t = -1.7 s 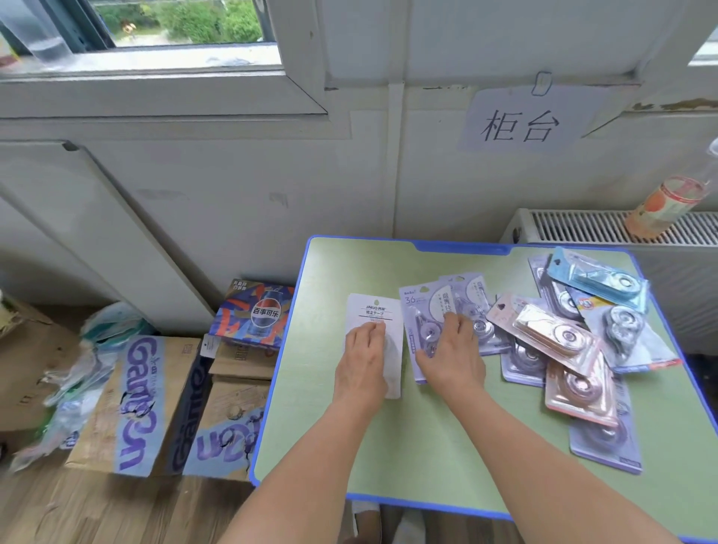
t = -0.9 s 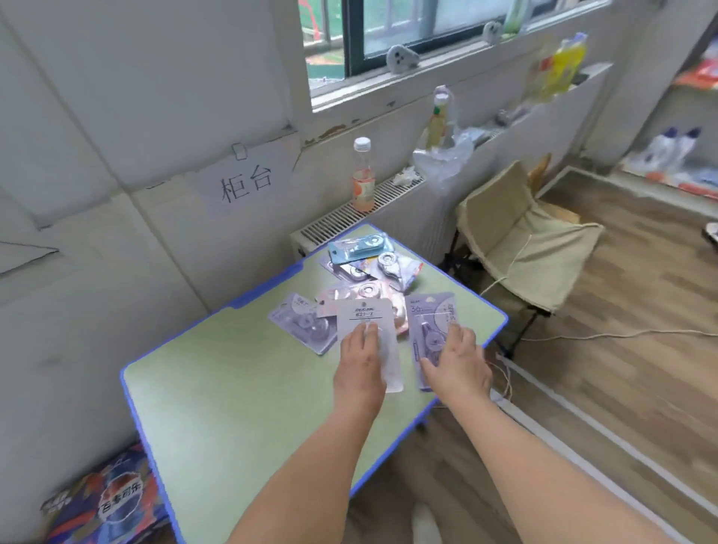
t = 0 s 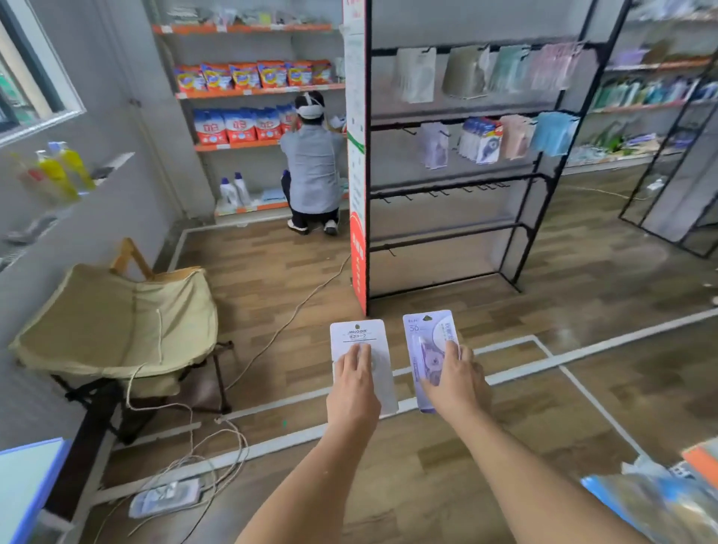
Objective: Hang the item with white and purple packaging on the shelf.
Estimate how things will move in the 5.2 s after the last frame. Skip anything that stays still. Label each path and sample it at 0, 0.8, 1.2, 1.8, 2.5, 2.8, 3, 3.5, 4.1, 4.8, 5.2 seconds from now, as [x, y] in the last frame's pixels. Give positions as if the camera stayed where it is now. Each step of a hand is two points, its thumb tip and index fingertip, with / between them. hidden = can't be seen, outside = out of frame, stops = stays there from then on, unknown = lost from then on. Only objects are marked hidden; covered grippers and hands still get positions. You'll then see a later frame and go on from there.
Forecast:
white correction tape pack: [362, 367] [461, 238] [453, 206] [442, 164] [429, 146] [430, 147] [432, 144] [434, 87] [427, 75] [418, 78] [417, 79]
purple correction tape pack: [433, 359] [511, 245] [496, 207] [469, 159] [454, 153] [450, 152] [445, 149] stops
left hand: [356, 384]/[364, 335] [459, 244]/[464, 216] [455, 212]/[455, 188] [444, 167]/[442, 147] [432, 150]/[429, 131] [435, 154]/[431, 135] [438, 156]/[434, 134] [441, 98]/[435, 82] [440, 79]/[430, 69] [428, 96]/[424, 74] [426, 101]/[422, 78]
right hand: [422, 373]/[447, 341] [503, 254]/[523, 238] [489, 214]/[501, 194] [465, 167]/[472, 148] [452, 161]/[455, 143] [448, 158]/[452, 142] [452, 138]/[454, 128] [445, 83]/[446, 70] [438, 66]/[439, 55] [430, 82]/[430, 60] [434, 94]/[439, 71]

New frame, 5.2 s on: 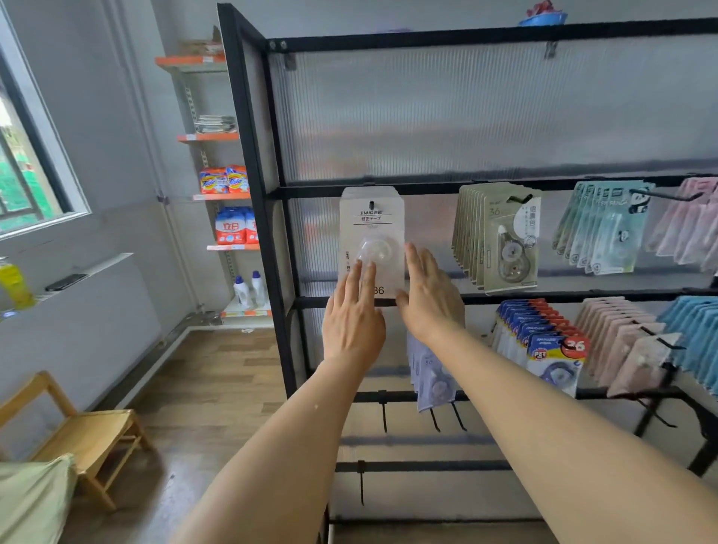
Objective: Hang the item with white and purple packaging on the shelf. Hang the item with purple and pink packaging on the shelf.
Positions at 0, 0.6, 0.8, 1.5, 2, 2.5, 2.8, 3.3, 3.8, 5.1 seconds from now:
left hand: [376, 301]/[366, 255] [273, 514]/[228, 478] outside unknown
right hand: [397, 285]/[412, 238] [306, 484]/[308, 422] outside/[190, 496] unknown

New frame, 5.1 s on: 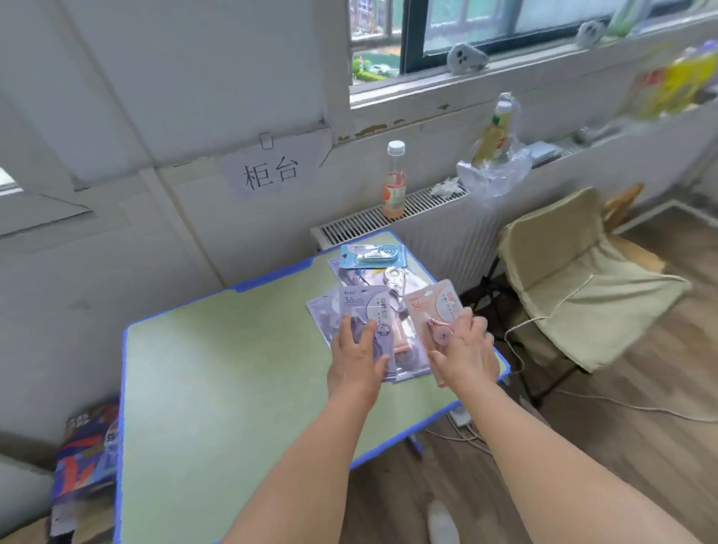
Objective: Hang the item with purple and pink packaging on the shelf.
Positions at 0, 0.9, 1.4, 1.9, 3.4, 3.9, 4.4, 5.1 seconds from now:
purple correction tape pack: [367, 331] outside hidden hidden hidden hidden hidden hidden
pink correction tape pack: [443, 329] outside hidden hidden hidden hidden hidden hidden
left hand: [385, 351]/[373, 316] outside unknown
right hand: [428, 348]/[472, 306] outside unknown

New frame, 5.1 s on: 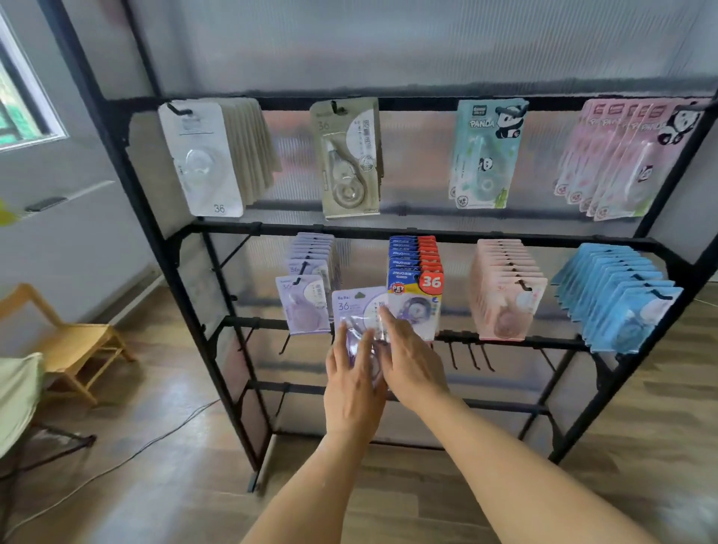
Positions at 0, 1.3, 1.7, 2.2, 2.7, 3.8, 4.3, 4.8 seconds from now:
purple correction tape pack: [363, 334] [311, 297] stops
left hand: [384, 367]/[369, 325] [317, 320]/[309, 285] [311, 317]/[303, 283] [247, 394]/[225, 359] outside unknown
right hand: [376, 337]/[382, 299] [312, 304]/[321, 269] [312, 307]/[324, 272] [265, 368]/[271, 325] outside unknown

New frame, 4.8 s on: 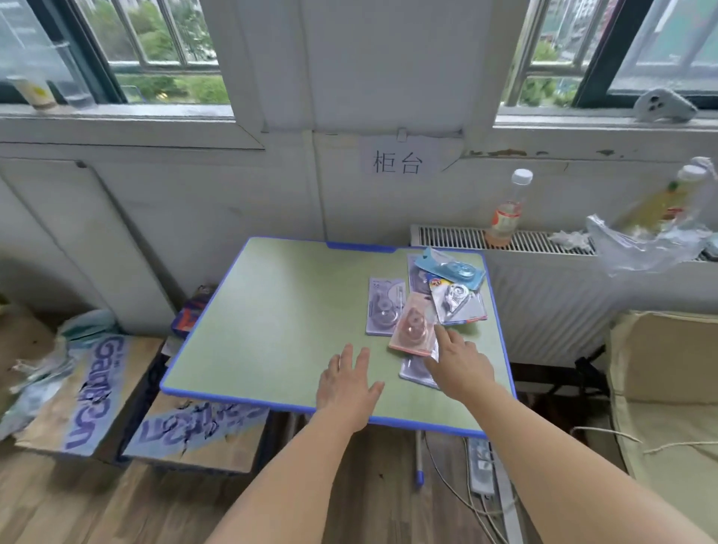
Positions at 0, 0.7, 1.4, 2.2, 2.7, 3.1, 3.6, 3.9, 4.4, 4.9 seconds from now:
purple correction tape pack: [385, 306] [385, 300] [354, 312] [350, 324] [359, 312] [394, 307] [484, 415] outside hidden hidden
pink correction tape pack: [415, 325] [413, 317] [399, 318] [403, 310] [414, 308] [456, 325] [555, 526] outside hidden hidden
left hand: [378, 375]/[363, 341] [396, 317]/[393, 297] [356, 324]/[356, 295] [356, 339]/[353, 308] [364, 331]/[362, 296] [394, 328]/[401, 292] [465, 447]/[501, 407] outside unknown
right hand: [424, 352]/[436, 322] [402, 328]/[418, 331] [397, 326]/[405, 310] [398, 326]/[415, 302] [407, 326]/[424, 306] [435, 339]/[469, 324] [522, 520]/[597, 543] outside unknown

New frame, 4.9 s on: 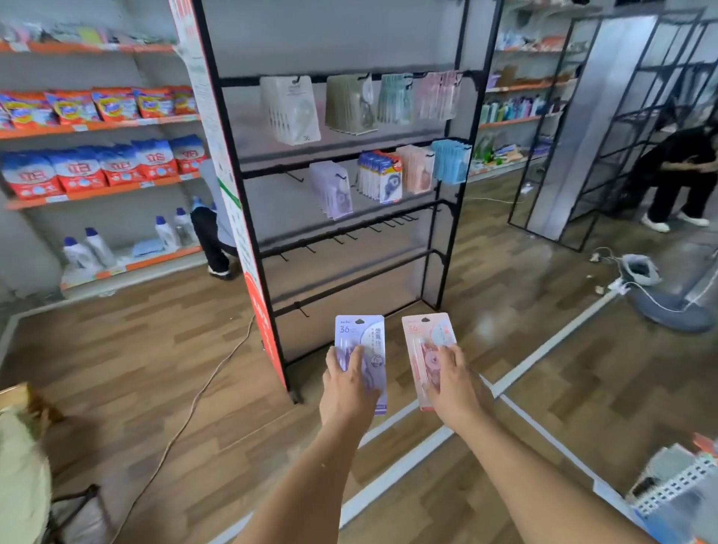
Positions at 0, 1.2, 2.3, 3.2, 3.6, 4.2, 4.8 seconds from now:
purple correction tape pack: [361, 363] [438, 209] [425, 175] [417, 187] [388, 187] [358, 191] [343, 187]
pink correction tape pack: [432, 359] [470, 207] [437, 174] [427, 172] stops
left hand: [373, 387]/[360, 346] [446, 219]/[435, 201] [434, 186]/[421, 170] [428, 196]/[412, 183] [398, 197]/[380, 183] [370, 200]/[351, 188] [356, 202]/[339, 186]
right hand: [424, 376]/[438, 347] [471, 214]/[476, 199] [442, 181]/[442, 163] [425, 182]/[420, 171] [391, 183]/[383, 165] [361, 189]/[353, 175] [347, 193]/[342, 175]

